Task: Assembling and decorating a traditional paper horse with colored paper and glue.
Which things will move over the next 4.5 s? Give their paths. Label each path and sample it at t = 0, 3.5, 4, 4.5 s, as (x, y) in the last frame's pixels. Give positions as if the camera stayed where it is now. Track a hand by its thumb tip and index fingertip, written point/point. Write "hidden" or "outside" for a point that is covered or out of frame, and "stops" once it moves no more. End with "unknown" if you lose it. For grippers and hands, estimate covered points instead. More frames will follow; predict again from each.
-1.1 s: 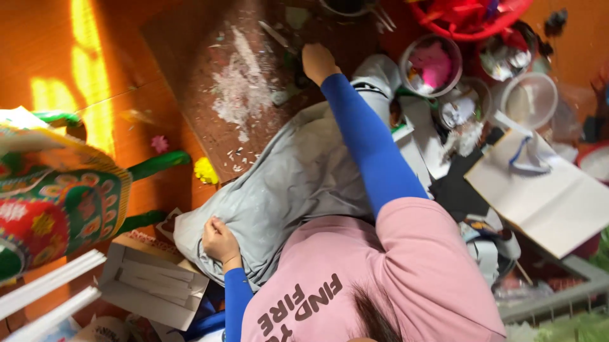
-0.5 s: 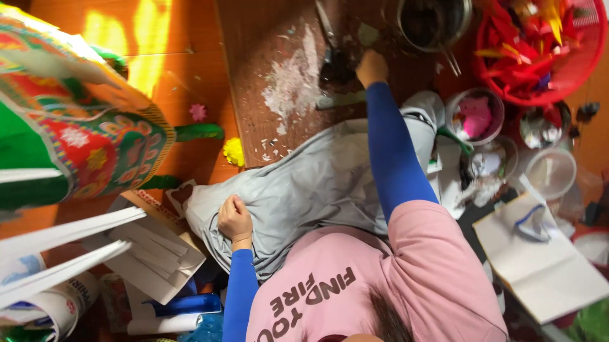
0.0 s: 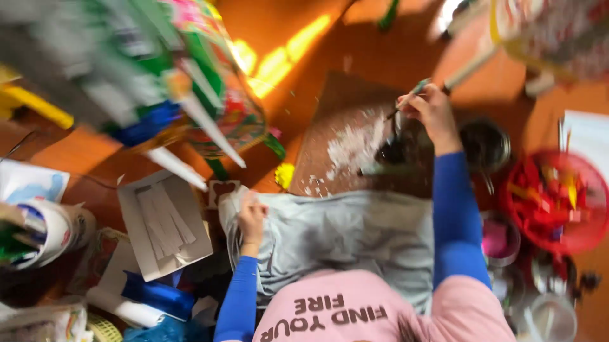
left hand: (254, 197)/(252, 191) (149, 115)/(87, 71) (167, 163)/(165, 146) (288, 217)/(290, 210)

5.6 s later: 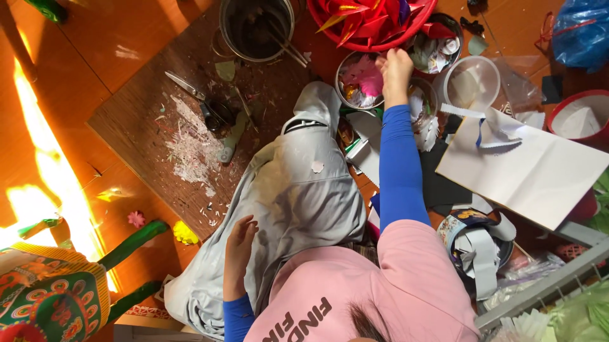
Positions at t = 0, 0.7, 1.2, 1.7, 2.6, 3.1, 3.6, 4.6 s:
red plastic basket of folded paper pieces: (373, 14) (406, 61) (420, 81) (422, 77) (425, 93) stops
shiny golden packet: hidden hidden (394, 118) (394, 118) (487, 155) (530, 172) outside hidden
left hand: (253, 227)/(253, 216) (248, 221)/(248, 213) (246, 219)/(246, 211) (246, 220)/(246, 211) (226, 216)/(229, 213) (210, 222)/(210, 229) (214, 220)/(214, 225) (204, 240)/(201, 241)

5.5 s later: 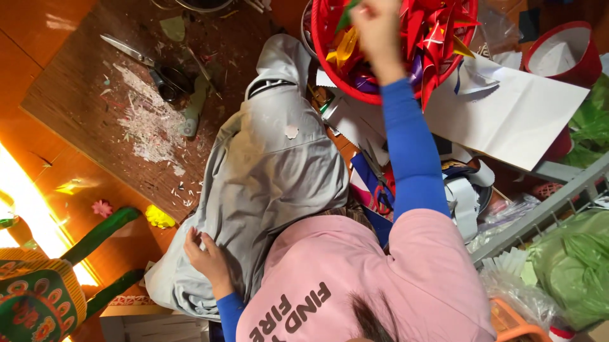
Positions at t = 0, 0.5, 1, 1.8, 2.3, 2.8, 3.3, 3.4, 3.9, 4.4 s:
folded green paper leaf: (346, 16) (273, 158) (250, 170) (239, 181) (258, 155) (238, 162) (219, 170) (218, 172) (211, 193) (220, 191)
folded green paper leaf: hidden hidden hidden hidden (372, 37) (279, 132) (228, 159) (225, 167) (218, 195) (227, 193)
left hand: (203, 234)/(192, 228) (257, 172)/(261, 157) (256, 188)/(253, 186) (248, 190)/(246, 189) (272, 176)/(264, 163) (264, 189)/(254, 162) (249, 187)/(234, 174) (245, 186)/(234, 178) (230, 196)/(224, 199) (229, 195)/(231, 196)
right hand: (356, 9)/(360, 12) (286, 156)/(284, 155) (355, 66)/(343, 60) (358, 41)/(361, 38) (369, 39)/(374, 43) (290, 154)/(289, 148) (244, 184)/(244, 180) (246, 188)/(244, 186) outside outside

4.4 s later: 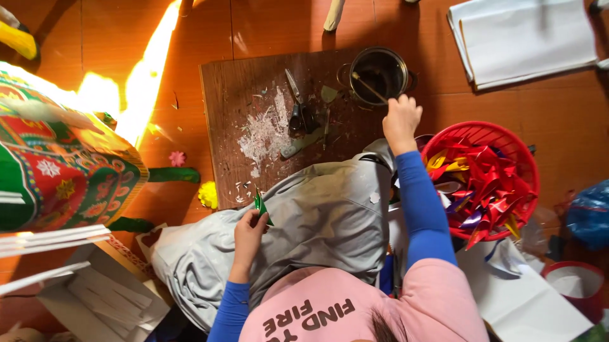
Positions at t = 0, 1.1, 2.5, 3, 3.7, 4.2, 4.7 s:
folded green paper leaf: (261, 206) (194, 206) (190, 209) (192, 208) (200, 206) (213, 204) (204, 209)
folded green paper leaf: (265, 212) (201, 206) (199, 205) (202, 204) (207, 205) (221, 205) (206, 203)
long glue stick with padded tip: (371, 89) (240, 230) (250, 215) (236, 227) (246, 223) (297, 193) (358, 156)
left hand: (266, 214)/(264, 216) (212, 214)/(222, 217) (204, 219)/(210, 230) (207, 218)/(216, 223) (206, 215)/(215, 226) (228, 214)/(232, 222) (230, 216)/(231, 219)
right hand: (393, 110)/(391, 106) (290, 218)/(278, 212) (298, 203)/(292, 201) (285, 214)/(280, 209) (291, 213)/(289, 208) (373, 99)/(376, 87) (230, 224)/(211, 217)

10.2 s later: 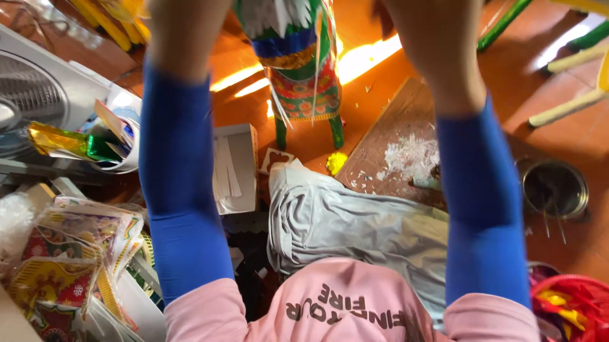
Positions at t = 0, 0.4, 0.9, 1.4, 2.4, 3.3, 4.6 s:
long glue stick with padded tip: (546, 214) (546, 214) (546, 214) (546, 214) hidden (453, 163) (484, 173)
yellow paper flower: (337, 163) (337, 163) (337, 163) (344, 155) (349, 184) (351, 172) (334, 174)
left hand: (288, 92)/(290, 79) (361, 202)/(365, 194) (336, 166)/(333, 164) (346, 159)/(342, 156) (349, 185)/(349, 180) (347, 173)/(351, 163) (320, 169)/(329, 165)

